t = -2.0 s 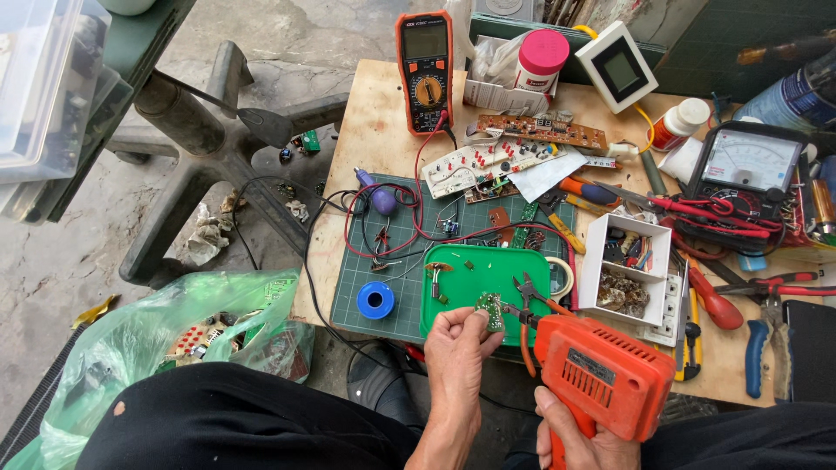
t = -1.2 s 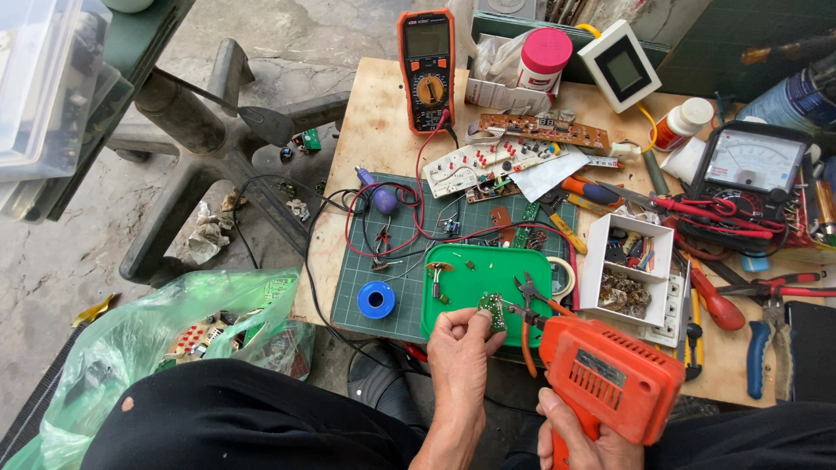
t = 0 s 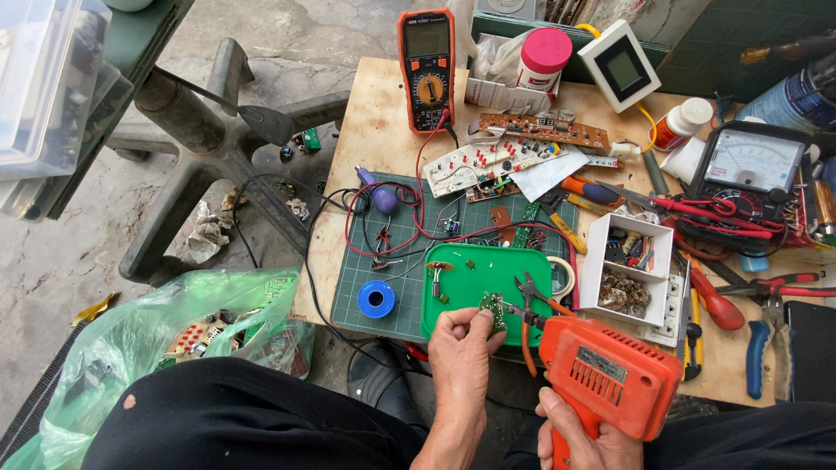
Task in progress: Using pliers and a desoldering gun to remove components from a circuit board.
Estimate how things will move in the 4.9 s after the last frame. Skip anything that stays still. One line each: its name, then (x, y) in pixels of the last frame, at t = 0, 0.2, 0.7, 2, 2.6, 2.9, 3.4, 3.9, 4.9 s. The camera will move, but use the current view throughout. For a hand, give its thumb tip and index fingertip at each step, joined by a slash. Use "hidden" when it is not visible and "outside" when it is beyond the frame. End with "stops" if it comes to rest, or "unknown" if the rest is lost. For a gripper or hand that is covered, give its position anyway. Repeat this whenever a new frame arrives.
orange soldering gun: (610, 377) (606, 376) (609, 376) (613, 371) (610, 368) (610, 367) (619, 371) (631, 374) (634, 375)
left hand: (487, 311)/(481, 316) (487, 312)/(481, 317) (487, 311)/(482, 315) (480, 305)/(479, 310) (480, 304)/(481, 308) (477, 302)/(480, 304) (484, 300)/(485, 298) (473, 293)/(481, 295) (477, 296)/(483, 303)
right hand: (545, 389)/(540, 408) (544, 392)/(541, 409) (546, 391)/(545, 412) (550, 386)/(540, 403) (545, 384)/(539, 412) (549, 384)/(541, 405) (556, 387)/(548, 382) (564, 387)/(556, 386) (563, 385)/(556, 380)

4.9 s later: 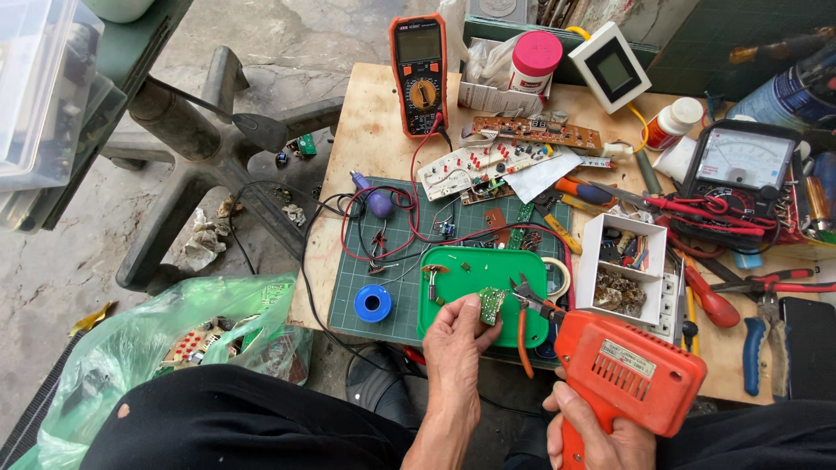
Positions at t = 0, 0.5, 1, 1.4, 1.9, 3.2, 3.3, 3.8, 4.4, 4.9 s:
small green circuit board: (491, 305) (497, 300) (496, 301) (506, 303) (509, 303) (511, 303) (511, 303) (510, 303) (510, 304) (501, 305)
left hand: (473, 297)/(479, 303) (506, 311)/(487, 286) (500, 312)/(493, 282) (493, 306)/(497, 282) (511, 315)/(502, 286) (516, 317)/(501, 295) stops
right hand: (560, 384)/(553, 380) (565, 384)/(556, 374) (565, 389)/(558, 378) (561, 385)/(555, 380) (559, 386)/(551, 388) (560, 386)/(552, 396) (562, 387)/(555, 383) (563, 391)/(558, 387) (561, 390)/(554, 398) (563, 387)/(552, 393)

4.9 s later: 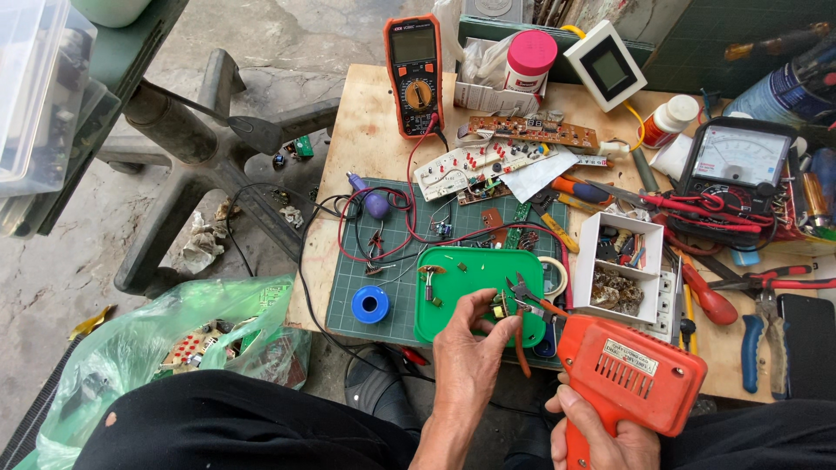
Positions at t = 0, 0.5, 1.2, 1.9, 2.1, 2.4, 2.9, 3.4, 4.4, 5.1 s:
orange soldering gun: (631, 373) (611, 367) (602, 369) (604, 374) (604, 376) (603, 376) (600, 376) (598, 379) (608, 376) (611, 378)
left hand: (517, 319)/(499, 295) (488, 317)/(487, 296) (484, 315)/(482, 313) (481, 325)/(481, 317) (481, 325)/(480, 316) (481, 326)/(479, 319) (478, 325)/(478, 317) (478, 328)/(476, 324) (489, 314)/(491, 310) (493, 315)/(491, 315)
right hand: (562, 387)/(552, 394) (554, 388)/(541, 392) (548, 390)/(537, 402) (551, 398)/(545, 390) (552, 399)/(547, 390) (550, 401)/(545, 392) (548, 403)/(543, 393) (542, 402)/(540, 414) (552, 398)/(546, 392) (554, 397)/(550, 391)

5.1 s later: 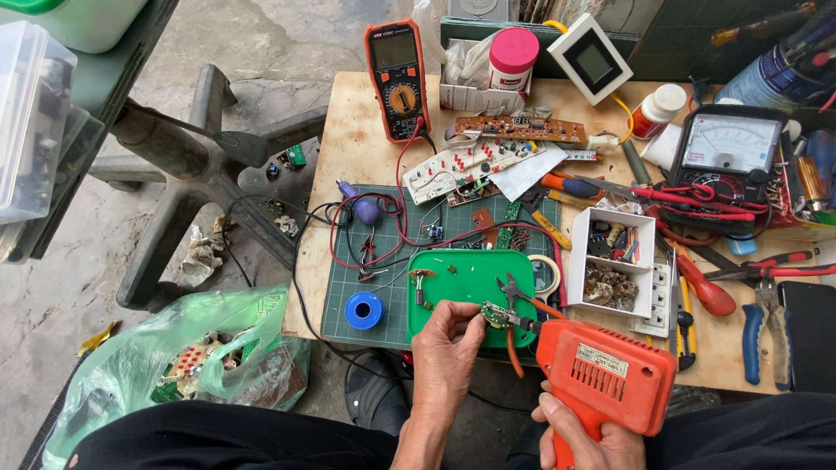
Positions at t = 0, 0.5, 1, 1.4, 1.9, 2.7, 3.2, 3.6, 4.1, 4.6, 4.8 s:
orange soldering gun: (605, 375) (605, 375) (603, 376) (604, 378) (603, 379) (627, 378) (646, 376) (648, 371) (640, 372) (782, 344) outside
small green circuit board: (495, 315) (496, 317) (493, 318) (495, 319) (496, 321) (492, 317) (504, 314) (522, 321) (517, 322) (488, 297) (478, 284)
left hand: (484, 316)/(482, 316) (483, 318)/(483, 317) (480, 321)/(479, 319) (480, 322)/(480, 320) (478, 317)/(477, 316) (447, 305)/(451, 297) (493, 330)/(497, 322) (515, 335)/(514, 335) (508, 340)/(506, 340) (484, 320)/(480, 318) (471, 305)/(466, 305)
right hand: (547, 396)/(544, 390) (546, 397)/(543, 388) (544, 398)/(542, 389) (545, 400)/(544, 389) (545, 399)/(544, 392) (558, 389)/(556, 386) (570, 383)/(551, 404) (575, 376)/(554, 394) (567, 381)/(550, 393) (668, 333)/(684, 330) (788, 227)/(790, 234)

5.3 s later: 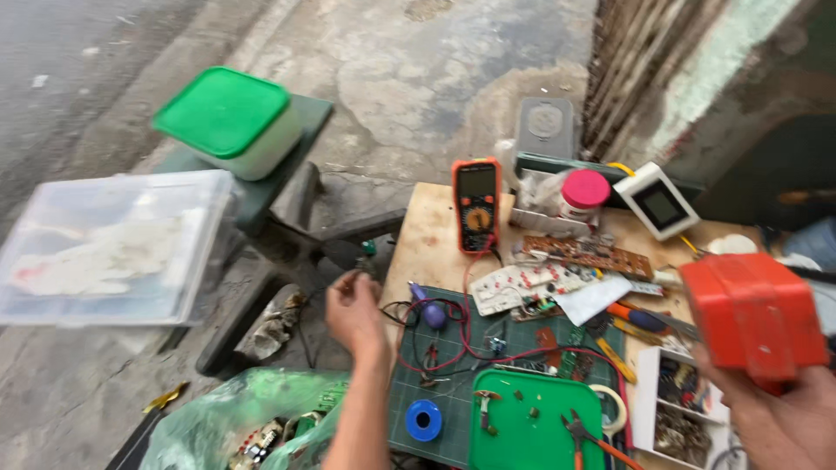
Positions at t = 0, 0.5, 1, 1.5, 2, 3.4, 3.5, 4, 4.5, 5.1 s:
orange soldering gun: (751, 317) (825, 339) outside outside outside (775, 371) (776, 371) (768, 371) (761, 373) (752, 373)
small brown board with metal component: (486, 406) (486, 406) (485, 396) (528, 412) (530, 419) stops
left hand: (364, 280)/(359, 275) (392, 312)/(398, 307) (489, 411)/(478, 405) (524, 425)/(508, 403) (531, 436)/(511, 395) (515, 418)/(514, 416) (515, 416)/(518, 419) (507, 414)/(513, 415) (506, 414)/(516, 410) (506, 415)/(520, 414)
right hand: (703, 350)/(725, 364) (767, 368)/(774, 388) outside outside outside (792, 431)/outside (790, 432)/outside (788, 427)/outside (779, 427)/(826, 367) (783, 435)/(818, 369)

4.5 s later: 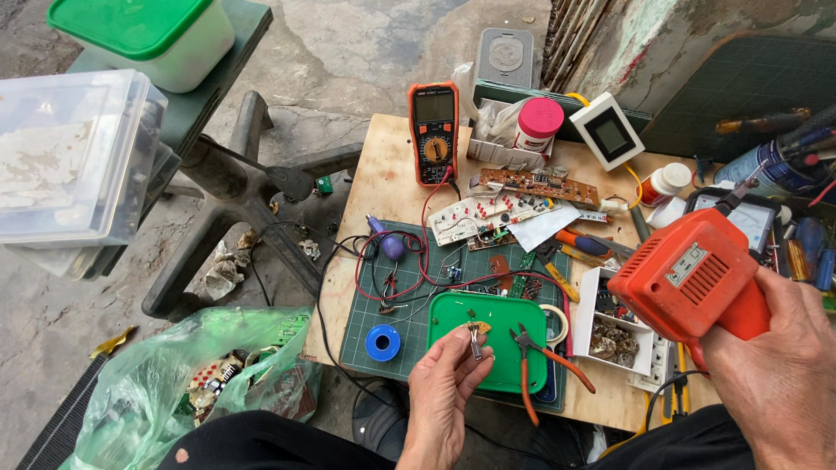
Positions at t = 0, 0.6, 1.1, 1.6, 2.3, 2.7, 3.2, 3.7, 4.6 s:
orange soldering gun: (687, 278) (680, 279) (675, 279) (672, 280) (668, 282) (647, 274) (634, 326) (652, 350) (641, 354)
small brown board with metal component: (477, 337) (478, 338) (479, 337) (483, 339) (487, 340) (401, 337) (439, 365) hidden hidden
left hand: (460, 331)/(470, 328) (460, 332)/(474, 331) (461, 332)/(475, 331) (463, 334)/(478, 332) (467, 335)/(478, 337) (388, 324)/(395, 317) (458, 359)/(447, 340) (456, 345)/(446, 343) (444, 338)/(439, 334)
right hand: (697, 322)/(741, 268) (699, 329)/(734, 271) (696, 325)/(730, 269) (700, 328)/(723, 270) (697, 328)/(717, 273) (682, 317)/(701, 264) (665, 363)/(679, 323) (642, 383)/(682, 372) (553, 359)/(561, 341)

